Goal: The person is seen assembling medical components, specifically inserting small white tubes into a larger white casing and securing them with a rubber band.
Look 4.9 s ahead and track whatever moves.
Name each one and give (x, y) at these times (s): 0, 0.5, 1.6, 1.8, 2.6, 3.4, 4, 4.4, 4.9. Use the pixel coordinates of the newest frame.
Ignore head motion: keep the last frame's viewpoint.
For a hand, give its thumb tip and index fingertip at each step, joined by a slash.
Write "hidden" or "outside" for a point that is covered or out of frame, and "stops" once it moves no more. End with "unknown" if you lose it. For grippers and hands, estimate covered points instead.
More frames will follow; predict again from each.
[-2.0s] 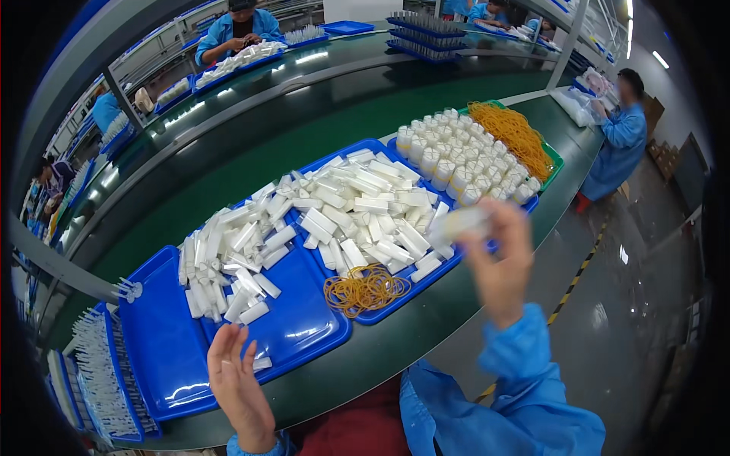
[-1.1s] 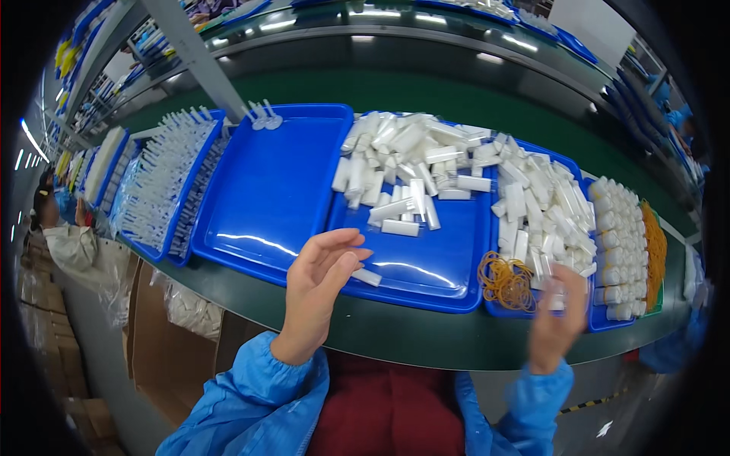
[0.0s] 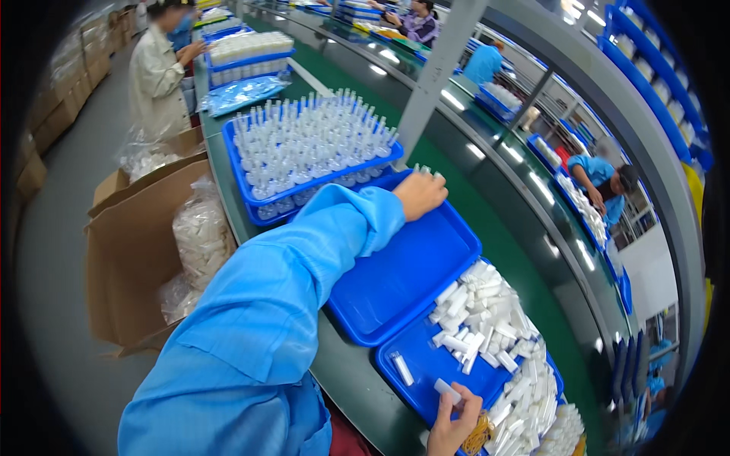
clear holder with white prongs: (433, 176) (442, 388) (425, 363) (417, 356) (444, 405) (426, 381) (431, 411) (426, 417) (427, 417)
white casing: (448, 392) (467, 393) (422, 353) (414, 346) (436, 401) hidden hidden hidden hidden
white casing: (403, 369) (403, 369) (403, 369) (402, 359) (459, 392) (420, 380) hidden hidden hidden
white casing: (455, 344) (455, 344) (455, 344) (455, 344) (455, 344) (451, 343) (449, 406) (445, 416) (435, 421)
left hand: (428, 198)/(433, 193) (413, 399)/(430, 395) (386, 369)/(397, 358) (380, 362)/(391, 352) (392, 415)/(425, 417) (387, 390)/(405, 387) (383, 424)/(407, 428) (377, 427)/(400, 435) (377, 427)/(401, 433)
right hand: (444, 395)/(455, 387) (487, 390)/(484, 371) (432, 381)/(449, 359) (403, 373)/(412, 363) (471, 385)/(468, 373) (455, 352)/(469, 336) (474, 381)/(451, 396) (464, 389)/(448, 403) (448, 396)/(441, 410)

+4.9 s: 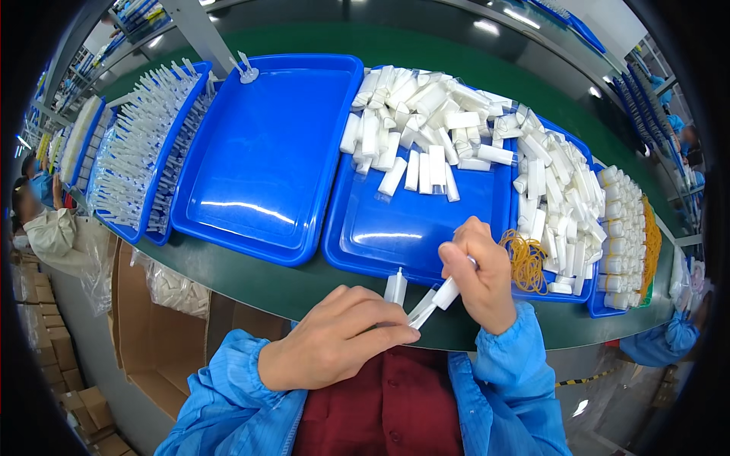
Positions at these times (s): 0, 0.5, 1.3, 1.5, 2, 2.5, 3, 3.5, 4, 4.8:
clear holder with white prongs: (406, 315) (399, 310) (382, 286) (404, 291) (401, 294) (385, 303) (402, 304) (398, 289) (425, 231) (381, 219)
white casing: (448, 291) (414, 311) (372, 263) (395, 270) hidden hidden hidden hidden hidden hidden
white casing: (392, 177) (392, 177) (439, 222) (437, 242) (420, 275) hidden hidden hidden hidden hidden
yellow rubber band: hidden hidden hidden hidden hidden hidden hidden (551, 240) (547, 239) (533, 234)
left hand: (385, 340)/(413, 335) (385, 323)/(391, 313) (367, 314)/(387, 301) (383, 323)/(407, 308) (385, 311)/(395, 296) (398, 337)/(414, 299) (434, 328)/(429, 314) (432, 311)/(418, 302) (466, 250)/(445, 236) (431, 232)/(418, 208)
right hand: (440, 251)/(450, 270) (413, 271)/(418, 281) (456, 212)/(447, 180) (456, 226)/(441, 200) (416, 273)/(428, 230) (391, 324)/(403, 268) (469, 324)/(494, 272) (559, 250)/(566, 252) (531, 305)/(523, 282) (619, 264)/(589, 222)

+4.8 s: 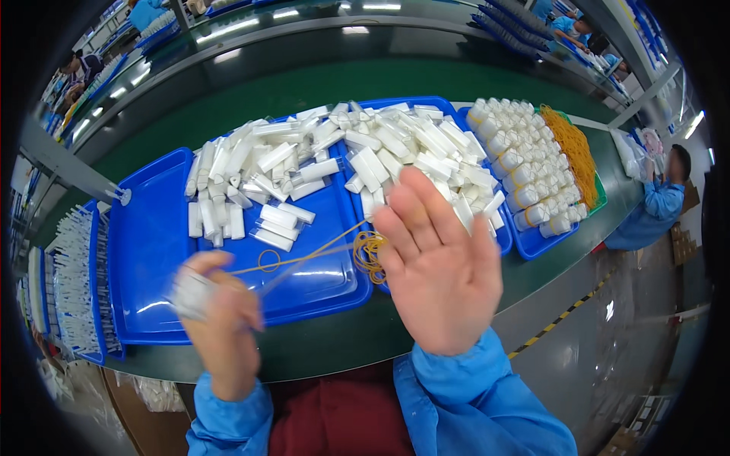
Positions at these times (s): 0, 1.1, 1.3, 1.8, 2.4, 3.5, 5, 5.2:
clear holder with white prongs: (194, 294) (262, 300) (305, 330) (326, 319) (312, 337) (551, 231) (536, 237) (536, 237)
clear holder with white prongs: (123, 196) (123, 196) (123, 196) (123, 196) (123, 196) (123, 196) (269, 329) (294, 333)
white casing: (274, 239) (274, 239) (274, 239) (274, 239) (274, 239) (274, 239) (315, 259) (326, 266)
yellow rubber band: (325, 247) (325, 274) (338, 284) (329, 318) (317, 343) hidden hidden hidden
left hand: (232, 288)/(232, 268) (288, 295)/(311, 286) (314, 298)/(344, 282) (361, 340)/(305, 243) (253, 276)/(320, 256) (197, 263)/(193, 243) (274, 341)/(266, 327) (311, 351)/(295, 340)
right hand: (480, 216)/(399, 196) (352, 329)/(319, 256) (327, 286)/(309, 256) (336, 337)/(326, 285) (324, 352)/(316, 315) (561, 234)/(571, 218) (312, 254)/(312, 224) (323, 249)/(313, 229)

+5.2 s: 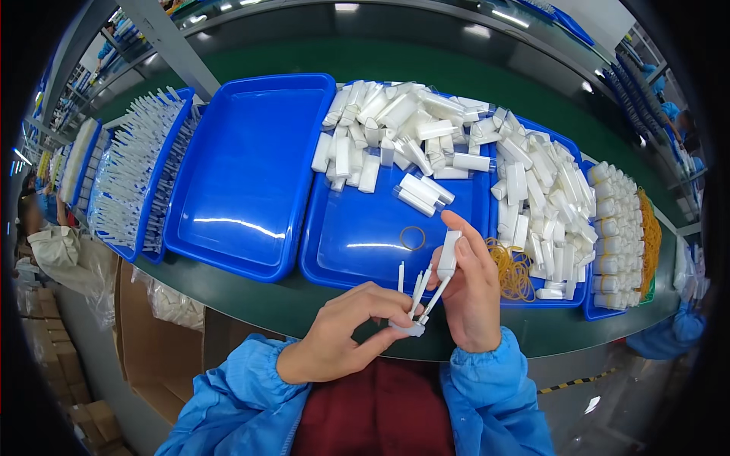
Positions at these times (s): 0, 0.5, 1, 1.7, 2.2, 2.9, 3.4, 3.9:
clear holder with white prongs: (411, 312) (397, 303) (358, 278) (378, 302) (368, 289) (376, 321) (389, 325) (383, 312)
white casing: (448, 254) (423, 287) (377, 263) (394, 290) hidden hidden hidden hidden
white casing: (416, 203) (416, 203) (412, 213) (421, 258) (380, 272) hidden hidden hidden
white casing: (420, 190) (420, 190) (420, 190) (420, 190) (420, 190) (450, 271) (437, 290) (403, 314)
left hand: (406, 332)/(404, 318) (391, 316)/(393, 308) (360, 297)/(361, 280) (372, 330)/(397, 319) (363, 305)/(359, 296) (363, 337)/(383, 331) (376, 349)/(399, 342) (373, 342)/(389, 324)
right hand: (460, 239)/(447, 214) (410, 291)/(426, 242) (420, 225)/(424, 213) (417, 261)/(422, 227) (407, 246)/(410, 214) (463, 217)/(450, 248) (440, 236)/(445, 268) (405, 269)/(412, 287)

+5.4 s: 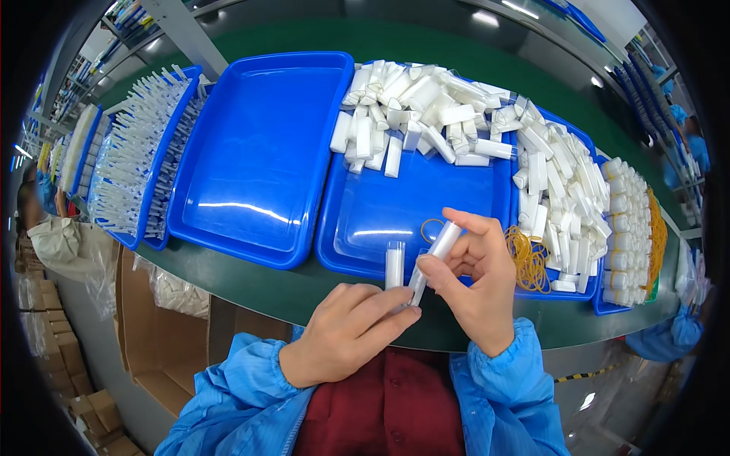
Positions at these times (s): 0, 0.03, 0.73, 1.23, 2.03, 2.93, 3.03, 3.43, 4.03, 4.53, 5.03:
clear holder with white prongs: (403, 291) (402, 291) (388, 287) (363, 297) (351, 262) (361, 277) (385, 284) (380, 278) (428, 303) (630, 310) (606, 292)
yellow rubber band: (432, 230) (432, 230) (432, 230) (425, 244) (408, 275) (397, 327) (384, 339) (435, 293) (409, 300) (632, 312) (605, 293)
left hand: (384, 323)/(415, 308) (384, 324)/(415, 309) (410, 309)/(409, 278) (400, 313)/(388, 306) (408, 276)/(382, 264) (397, 280)/(393, 296) (410, 282)/(406, 299) (414, 285)/(387, 208) (416, 303)/(417, 210) (433, 316)/(458, 248) (429, 306)/(448, 272)
right hand: (422, 257)/(447, 213) (419, 260)/(446, 213) (382, 321)/(407, 244) (419, 274)/(430, 227) (421, 278)/(428, 260) (411, 371)/(413, 347) (398, 380)/(373, 368) (459, 304)/(435, 213) (409, 310)/(427, 282) (634, 318)/(651, 316) (606, 298)/(618, 291)

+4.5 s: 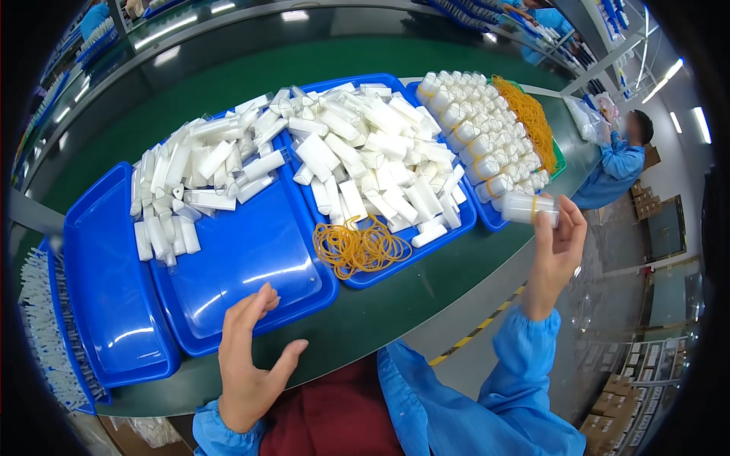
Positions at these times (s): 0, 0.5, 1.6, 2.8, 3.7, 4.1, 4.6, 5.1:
clear holder with white prongs: (529, 209) (497, 202) hidden hidden hidden hidden hidden hidden
yellow rubber band: (533, 209) (497, 203) hidden hidden hidden hidden hidden hidden
blue tray of banded bundles: (479, 137) (479, 137) (489, 141) (419, 47) (251, 30) (223, 40) (173, 68) (173, 68)
left hand: (299, 348)/(266, 286) (293, 341)/(280, 307) (264, 332)/(250, 305) (257, 342)/(244, 326) (258, 352)/(245, 343) (229, 368)/(214, 365) (202, 367)/(156, 367) (198, 365)/(157, 366)
right hand: (538, 214)/(560, 197) (500, 207)/(509, 193) (523, 206)/(515, 199) (496, 118)/(494, 95) (266, 36)/(273, 46) (228, 43)/(229, 43) (137, 144)/(138, 146) (135, 152)/(135, 148)

